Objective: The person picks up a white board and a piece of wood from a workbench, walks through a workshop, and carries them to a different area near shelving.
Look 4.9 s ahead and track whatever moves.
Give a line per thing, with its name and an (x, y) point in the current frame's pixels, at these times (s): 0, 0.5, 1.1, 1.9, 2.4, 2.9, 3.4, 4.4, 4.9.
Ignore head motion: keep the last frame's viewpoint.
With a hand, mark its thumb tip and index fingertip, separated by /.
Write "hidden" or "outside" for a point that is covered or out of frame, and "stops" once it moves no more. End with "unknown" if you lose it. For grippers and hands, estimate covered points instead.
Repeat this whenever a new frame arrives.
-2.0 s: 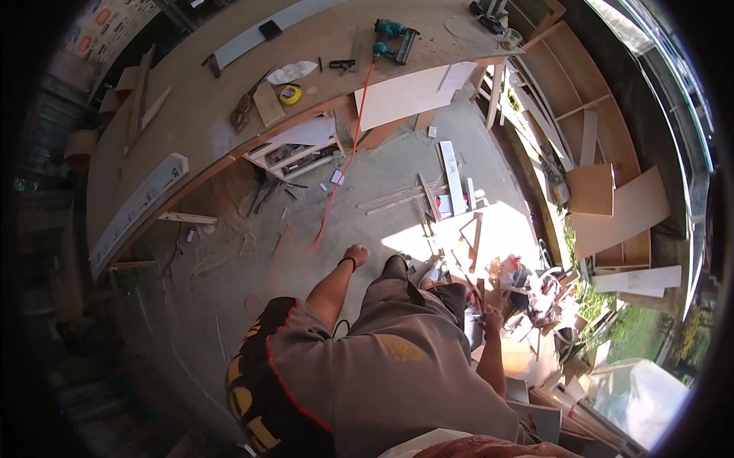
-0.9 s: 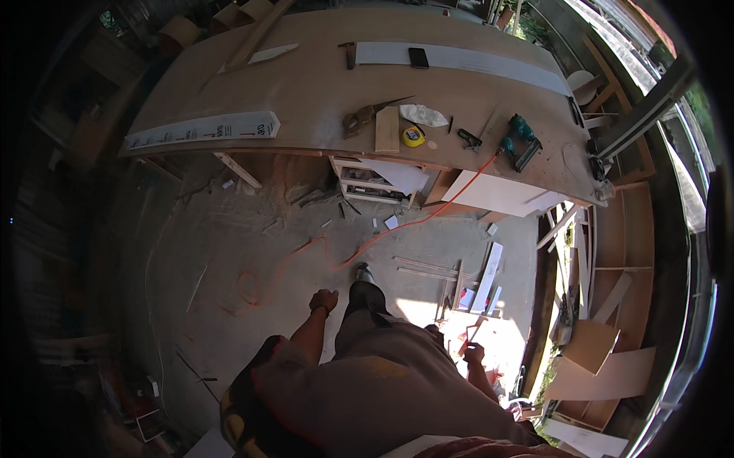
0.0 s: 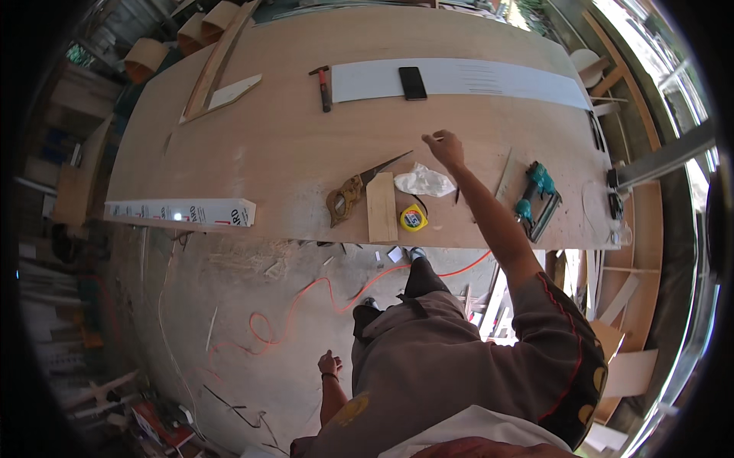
black smartphone: (412, 82) (414, 77) (466, 122) (500, 124) stops
teal nail gun: (538, 200) (538, 200) (538, 200) (538, 200) (544, 187) (558, 194) (564, 185) stops
small wooden block: (382, 207) (382, 207) (382, 207) (386, 193) (387, 202) (386, 204) (390, 212) (537, 208) (542, 204)
metal combination square: (505, 177) (505, 177) (505, 177) (505, 177) (505, 177) (505, 177) (499, 199) (538, 230) (538, 230)
yellow tape measure: (413, 218) (413, 218) (413, 218) (413, 218) (413, 218) (413, 218) (413, 218) (420, 219) (439, 229)
left hand: (329, 345)/(332, 348) (397, 370)/(397, 373) (377, 331)/(378, 334) (395, 221)/(367, 213) (393, 228)/(368, 217) (392, 231)/(366, 219) (398, 232)/(374, 231) (429, 230)/(413, 208) (447, 241)/(434, 219)
right hand: (428, 139)/(438, 140) (409, 96)/(425, 85) (484, 141)/(479, 111) (502, 145)/(514, 126) (519, 196)/(544, 184) (555, 219)/(561, 199) (494, 200)/(509, 190) (536, 209)/(546, 203) (462, 196)/(467, 189)

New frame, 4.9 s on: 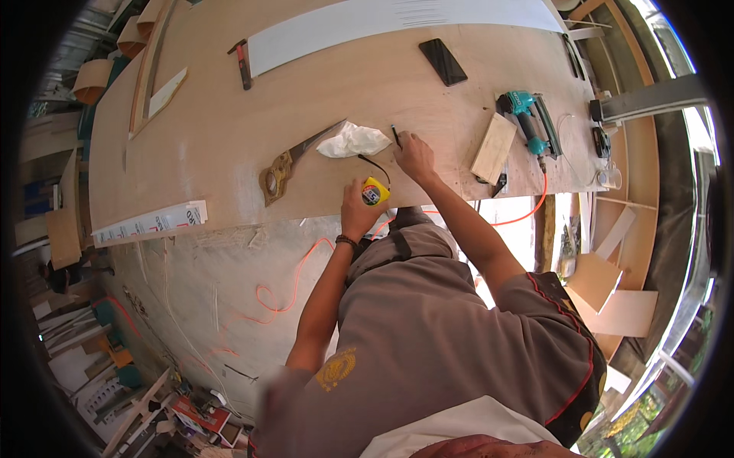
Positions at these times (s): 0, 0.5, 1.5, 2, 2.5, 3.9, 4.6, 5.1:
yellow tape measure: (374, 192) (449, 166) (462, 157) (462, 157) (462, 157) (462, 157) hidden hidden
dark pencil: (397, 137) (451, 128) hidden hidden hidden hidden hidden hidden
crumpled white cloth: (353, 141) (353, 141) (482, 106) (484, 130) (488, 122) (488, 122) hidden hidden
wood-handled hand saw: (286, 165) (286, 165) (294, 162) (407, 151) (430, 152) (439, 153) hidden hidden
red-handled hammer: (242, 63) (242, 63) (242, 63) (242, 63) (242, 63) (400, 134) (424, 137) (424, 137)
long white board with slits: (401, 15) (401, 15) (401, 15) (401, 15) (401, 15) (401, 15) (401, 15) (286, 52)
left hand: (386, 202)/(368, 181) (456, 178)/(449, 153) (299, 173)/(283, 157) (416, 149)/(392, 144) (436, 158)/(416, 161) (316, 198)/(293, 187) (363, 306)/(366, 308) (430, 303)/(434, 302)
right hand: (402, 147)/(407, 137) (453, 142)/(461, 136) (474, 112)/(480, 107) (485, 131)/(509, 118) (393, 58)/(399, 44) (404, 190)/(406, 178) (305, 45)/(309, 59) (307, 33)/(298, 40)

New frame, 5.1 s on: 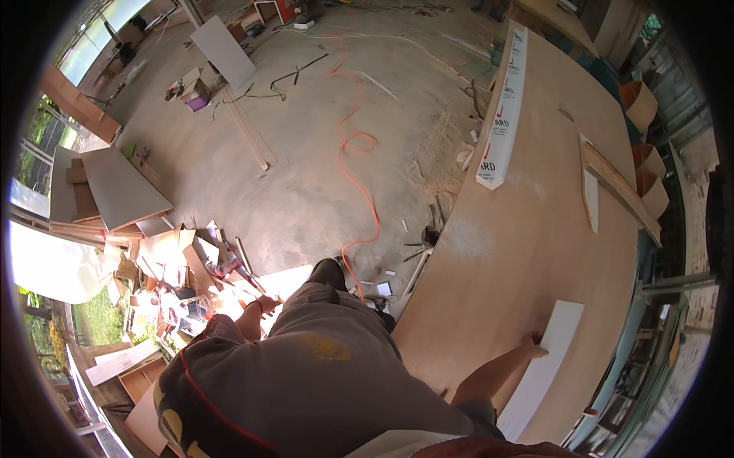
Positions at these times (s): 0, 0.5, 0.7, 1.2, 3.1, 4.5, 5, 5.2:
long white board with slits: (542, 369) (553, 323) (532, 286) (428, 231) (454, 83) (188, 106) (133, 137) (125, 179)
left hand: (277, 307)/(275, 308) (317, 228)/(315, 228) (341, 194)/(345, 196) (339, 130)/(351, 99) (372, 82)/(378, 64) (161, 83)/(136, 111) (151, 149)/(153, 166) (142, 189)/(145, 204)
right hand: (548, 350)/(548, 339) (552, 297)/(547, 292) (520, 250)/(516, 246) (407, 185)/(412, 188) (503, 98)/(511, 104) (207, 93)/(208, 102) (162, 131)/(174, 136) (117, 122)/(117, 129)

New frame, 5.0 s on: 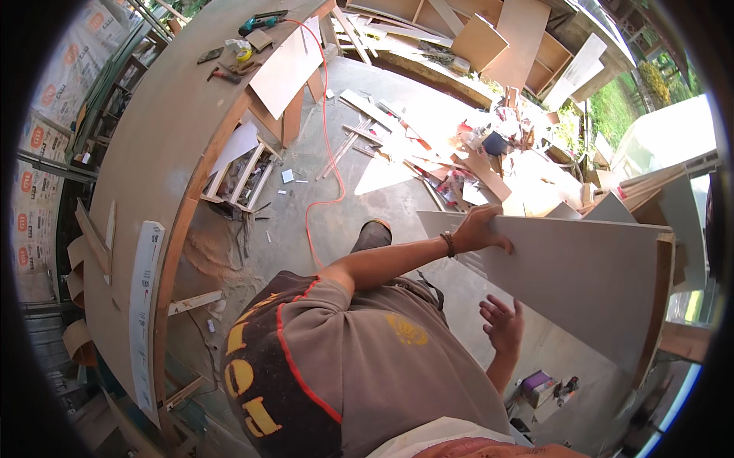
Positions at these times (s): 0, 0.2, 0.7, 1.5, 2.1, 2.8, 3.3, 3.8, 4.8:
long white board with slits: (562, 269) (548, 195) (446, 101) (407, 40) (408, 29) (379, 40) (357, 56) (376, 66) (376, 66)
left hand: (509, 250)/(497, 223) (503, 182)/(483, 159) (464, 97)/(464, 88) (315, 16)/(308, 2) (314, 16)/(306, 5) (314, 16)/(307, 4) (314, 17)/(307, 5) (317, 15)/(307, 3) (334, 309)/(341, 310)
right hand: (521, 300)/(497, 295) (611, 294)/(609, 286) (476, 95)/(479, 91) (420, 30)/(421, 31) (423, 16)/(424, 17) (387, 30)/(389, 31) (372, 51)/(374, 53) (380, 56)/(381, 58) (295, 125)/(297, 125)

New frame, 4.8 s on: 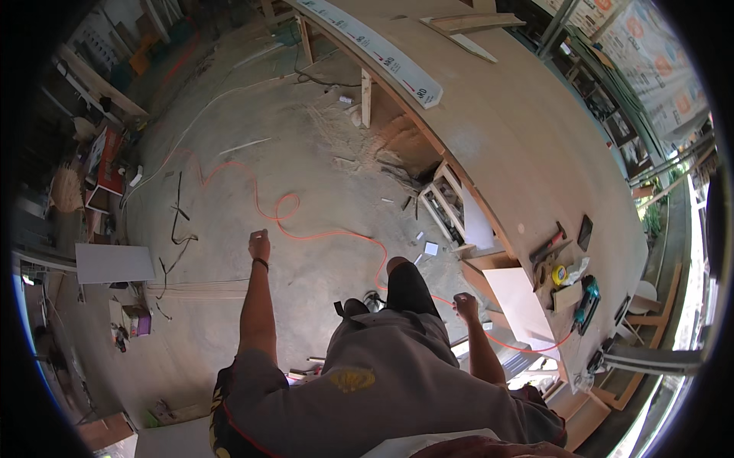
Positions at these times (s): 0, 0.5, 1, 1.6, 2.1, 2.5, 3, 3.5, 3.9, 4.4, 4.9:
long white trim with printed film: (378, 48) (378, 48) (372, 41) (353, 42) (323, 45) (291, 73) (239, 156) (170, 245) (124, 287) (89, 320) (91, 345)
left hand: (273, 230)/(271, 234) (312, 320)/(317, 329) (294, 146)/(297, 150) (346, 45)/(361, 55) (321, 51)/(337, 52) (271, 87)/(282, 77) (236, 148)/(236, 141) (176, 199)/(174, 200) (128, 234)/(130, 228) (94, 288)/(96, 278) (85, 327)/(89, 317)
right hand: (457, 299)/(457, 299) (443, 110)/(449, 100) (430, 93)/(435, 93) (421, 146)/(433, 148) (456, 133)/(463, 123) (415, 27)/(413, 20) (295, 48)/(289, 51) (178, 157)/(171, 167) (126, 204)/(123, 212) (88, 267)/(88, 271) (78, 313)/(78, 316)

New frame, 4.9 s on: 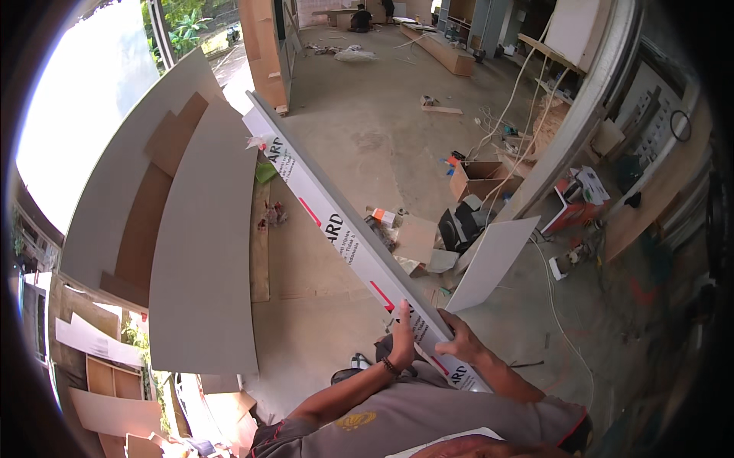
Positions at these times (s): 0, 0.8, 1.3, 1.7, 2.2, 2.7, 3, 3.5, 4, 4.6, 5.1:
long white trim with printed film: (358, 250) (345, 119) (341, 117) (352, 109) (356, 84) (363, 68) (369, 60) (374, 51) (383, 49) (388, 50) (391, 62)
left hand: (402, 304)/(419, 308) (243, 240)/(240, 248) (277, 127)/(274, 132) (296, 107)/(294, 111) (304, 97)/(301, 101) (333, 55)/(332, 59) (331, 64)/(329, 67) (342, 55)/(340, 57) (361, 40)/(360, 43) (373, 46)/(371, 48) (374, 46)/(372, 47)
right hand: (440, 347)/(433, 313) (354, 143)/(356, 147) (339, 129)/(344, 137) (345, 119)/(354, 125) (351, 88)/(360, 95) (359, 70)/(365, 75) (366, 62)/(371, 65) (373, 51)/(376, 54) (380, 49)/(383, 52) (387, 50)/(391, 53) (389, 62)/(395, 63)

